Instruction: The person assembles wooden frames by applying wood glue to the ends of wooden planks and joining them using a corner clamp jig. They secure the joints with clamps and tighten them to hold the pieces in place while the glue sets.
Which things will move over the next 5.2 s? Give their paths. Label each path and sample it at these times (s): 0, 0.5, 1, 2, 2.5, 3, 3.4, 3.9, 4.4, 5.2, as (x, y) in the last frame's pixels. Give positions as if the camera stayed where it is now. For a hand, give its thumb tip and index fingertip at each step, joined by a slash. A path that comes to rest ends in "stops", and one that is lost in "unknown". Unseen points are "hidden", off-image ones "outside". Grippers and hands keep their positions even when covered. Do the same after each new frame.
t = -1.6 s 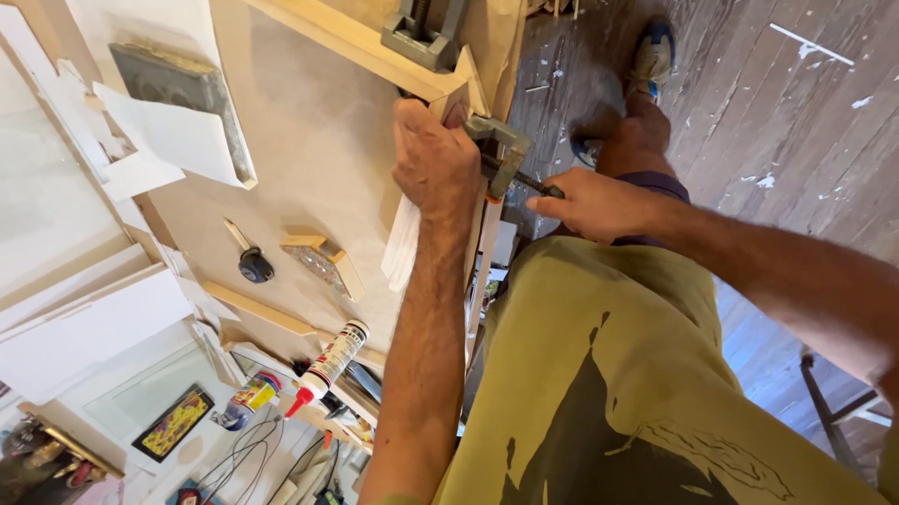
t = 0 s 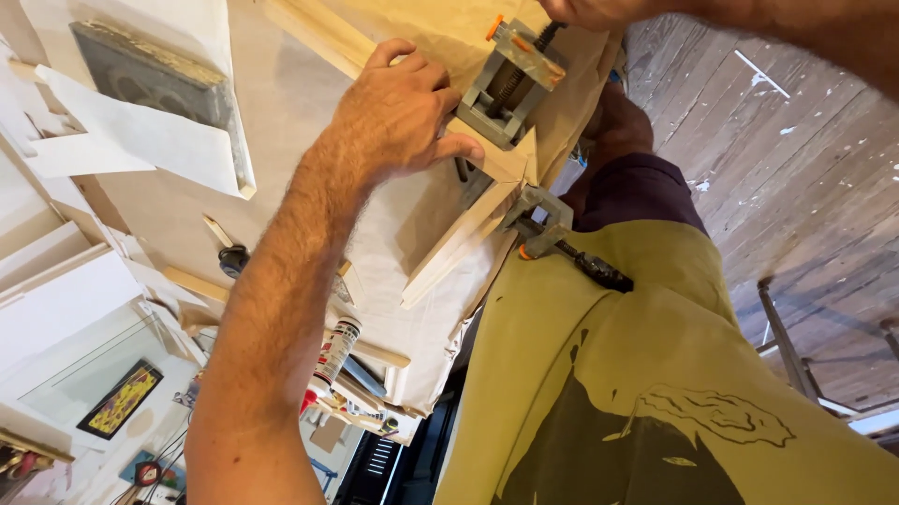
light wooden plank with mitred ends: (458, 241) (458, 241) (458, 241) (456, 223) (460, 250) (466, 244) (467, 232) (458, 248) (458, 248) hidden
left hand: (485, 157)/(442, 111) (486, 158)/(438, 113) (490, 189)/(467, 152) (504, 180)/(484, 180) (505, 193)/(489, 195) (491, 186)/(489, 189) (475, 223)/(455, 222) (492, 369)/(478, 355) (609, 356)/(617, 352) (769, 253)/(786, 235)

